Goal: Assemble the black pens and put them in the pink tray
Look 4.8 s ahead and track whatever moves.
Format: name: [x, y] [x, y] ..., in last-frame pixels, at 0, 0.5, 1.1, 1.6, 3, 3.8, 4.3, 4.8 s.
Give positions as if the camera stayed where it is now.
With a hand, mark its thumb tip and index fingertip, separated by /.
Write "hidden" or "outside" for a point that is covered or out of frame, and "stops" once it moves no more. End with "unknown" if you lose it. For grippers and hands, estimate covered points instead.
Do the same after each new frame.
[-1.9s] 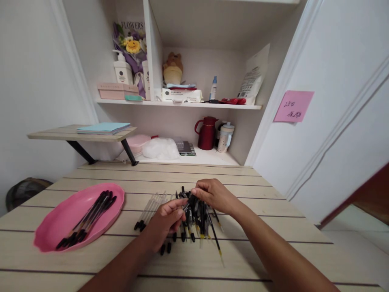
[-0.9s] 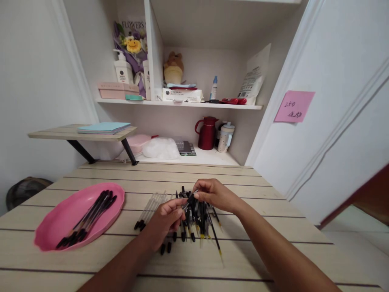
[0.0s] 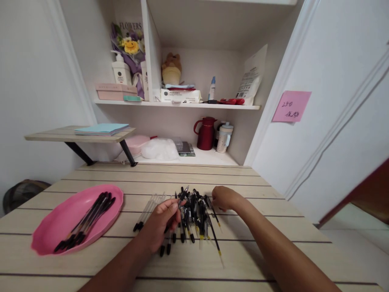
clear pen with black grip: [173, 213] [173, 211] [174, 214] [174, 216] [177, 212] [175, 211] [120, 183] [84, 220]
clear and black pen cap: hidden hidden hidden [205, 199] [190, 192] [188, 191] [132, 171] [98, 202]
left hand: [178, 204]/[184, 203] [177, 204]/[182, 201] [179, 207]/[181, 206] [179, 206]/[184, 206] [181, 210]/[182, 208] [179, 208]/[181, 207] [125, 186]/[126, 179] [84, 214]/[85, 205]
right hand: [217, 206]/[218, 210] [216, 201]/[217, 206] [207, 196]/[209, 195] [206, 199]/[209, 199] [186, 199]/[184, 191] [196, 185]/[193, 169] [210, 190]/[208, 190] [221, 192]/[218, 194]

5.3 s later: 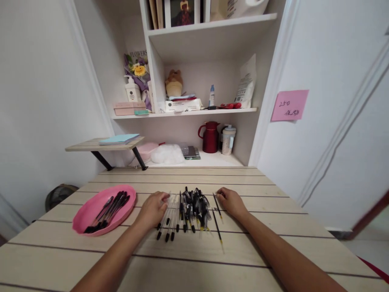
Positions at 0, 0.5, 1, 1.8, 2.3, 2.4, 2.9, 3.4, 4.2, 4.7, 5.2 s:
clear pen barrel with black end: hidden hidden [151, 210] [165, 200] [174, 206] [177, 204] [179, 206] [179, 207] [174, 203] stops
black rubber pen grip: hidden hidden hidden [193, 208] [192, 195] [193, 189] [193, 192] [194, 194] [182, 188] stops
left hand: [165, 205]/[170, 198] [158, 195]/[160, 196] [154, 202]/[154, 203] [169, 191]/[168, 195] [179, 198]/[178, 200] [181, 200]/[180, 200] [183, 202]/[182, 203] [185, 204]/[183, 203] [181, 193]/[186, 194] [179, 191]/[180, 199] [179, 191]/[181, 197]
right hand: [219, 195]/[217, 196] [220, 196]/[220, 200] [217, 197]/[222, 204] [192, 213]/[195, 207] [190, 198]/[188, 193] [193, 191]/[189, 186] [199, 194]/[188, 192] [195, 197]/[189, 189] [196, 188]/[196, 185] [213, 196]/[214, 197] [220, 207]/[219, 206]

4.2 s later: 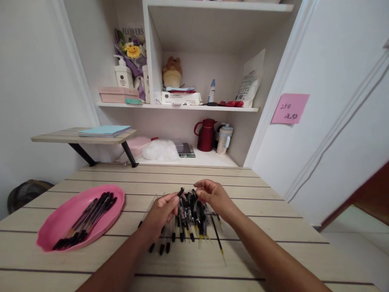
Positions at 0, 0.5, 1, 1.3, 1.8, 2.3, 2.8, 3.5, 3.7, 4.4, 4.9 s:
black rubber pen grip: [181, 192] [178, 192] [177, 191] [178, 194] [178, 192] [182, 201] [184, 199] [184, 199] [182, 198] [184, 200] [185, 199]
black ink refill with yellow end: [218, 217] [218, 217] [219, 215] [225, 219] [232, 213] [216, 191] [205, 173] hidden hidden hidden hidden
silver pen tip: hidden hidden hidden hidden hidden hidden [213, 214] [213, 214] [211, 210] [200, 187] [191, 190]
left hand: [179, 198]/[183, 198] [177, 196]/[177, 205] [176, 196]/[178, 202] [177, 198]/[180, 204] [176, 197]/[179, 202] [181, 201]/[185, 207] [183, 202]/[187, 209] [181, 201]/[184, 212] [180, 200]/[185, 207] stops
right hand: [197, 192]/[195, 188] [212, 199]/[211, 200] [219, 212]/[217, 210] [219, 215]/[217, 212] [226, 198]/[225, 196] [214, 186]/[210, 185] [211, 167]/[210, 166] [198, 187]/[197, 189] [214, 210]/[214, 208] [201, 187]/[198, 186] [192, 191]/[190, 188]

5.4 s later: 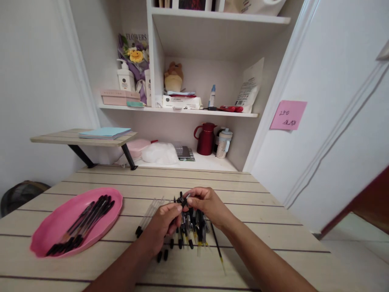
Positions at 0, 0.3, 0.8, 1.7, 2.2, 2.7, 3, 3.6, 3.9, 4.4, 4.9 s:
clear pen barrel with black end: [174, 218] [174, 218] [174, 217] [172, 216] [170, 209] [171, 210] [173, 210] [175, 213] [176, 218] [178, 218] [179, 215]
black rubber pen grip: [184, 204] [184, 203] [184, 203] [183, 202] [176, 193] [177, 194] [179, 195] [181, 197] [183, 202] [186, 202] [187, 202]
silver pen tip: [188, 198] [189, 197] [188, 198] [187, 197] [178, 186] [179, 187] [182, 188] [185, 191] [186, 194] [190, 195] hidden
clear and black pen cap: hidden hidden hidden hidden hidden hidden [203, 203] [205, 195] [204, 190] [200, 186] [195, 191]
left hand: [182, 206]/[187, 212] [182, 208]/[188, 213] [183, 208]/[186, 214] [183, 207]/[184, 214] [176, 202]/[179, 199] [177, 205]/[179, 199] [178, 205]/[180, 199] [179, 206]/[183, 204] [180, 207]/[185, 206] [183, 211]/[187, 209] [184, 212]/[187, 209]
right hand: [187, 202]/[184, 200] [189, 204]/[186, 196] [188, 202]/[190, 197] [186, 199]/[188, 200] [210, 209]/[213, 212] [204, 207]/[202, 201] [206, 209]/[203, 202] [208, 202]/[207, 200] [204, 196]/[206, 194] [199, 186]/[199, 182] [193, 192]/[193, 188]

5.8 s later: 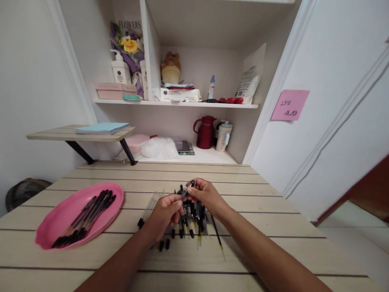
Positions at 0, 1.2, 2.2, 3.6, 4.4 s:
clear pen barrel with black end: [178, 206] [89, 216] hidden hidden hidden
clear and black pen cap: [190, 187] [103, 196] hidden hidden hidden
clear pen barrel with black end: hidden hidden [146, 212] [172, 209] [167, 198]
black ink refill with yellow end: [218, 234] [218, 234] [218, 234] [200, 187] [192, 174]
left hand: [183, 203]/[184, 206] [98, 199]/[98, 200] [145, 205]/[147, 203] [173, 210]/[173, 207] [172, 199]/[171, 195]
right hand: [187, 189]/[187, 186] [202, 175]/[199, 180] [202, 179]/[202, 184] [212, 176]/[209, 177] [206, 164]/[204, 165]

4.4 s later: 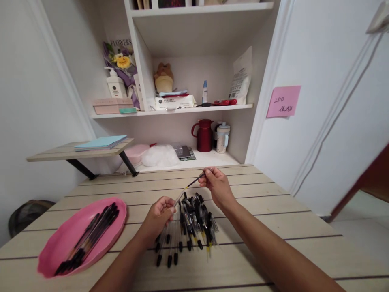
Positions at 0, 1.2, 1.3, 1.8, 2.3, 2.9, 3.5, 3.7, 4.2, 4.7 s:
clear pen barrel with black end: [171, 209] [168, 212] [168, 212] [171, 214] [172, 215] [173, 216] [171, 217] [171, 217] [167, 217] [167, 218]
black ink refill with yellow end: [193, 182] [220, 217] [220, 217] [220, 217] [220, 217] [220, 217] [220, 217] [220, 217] [220, 217] [217, 206]
black rubber pen grip: hidden hidden [202, 196] [202, 192] [190, 193] [188, 196] [183, 204] [183, 205] [178, 206] [178, 208]
right hand: [207, 170]/[205, 171] [214, 202]/[207, 195] [211, 203]/[203, 194] [205, 199]/[201, 192] [189, 202]/[191, 190] [187, 203]/[184, 195] [183, 208]/[184, 202] [183, 208]/[184, 204] [216, 199]/[216, 201] [213, 197]/[213, 201]

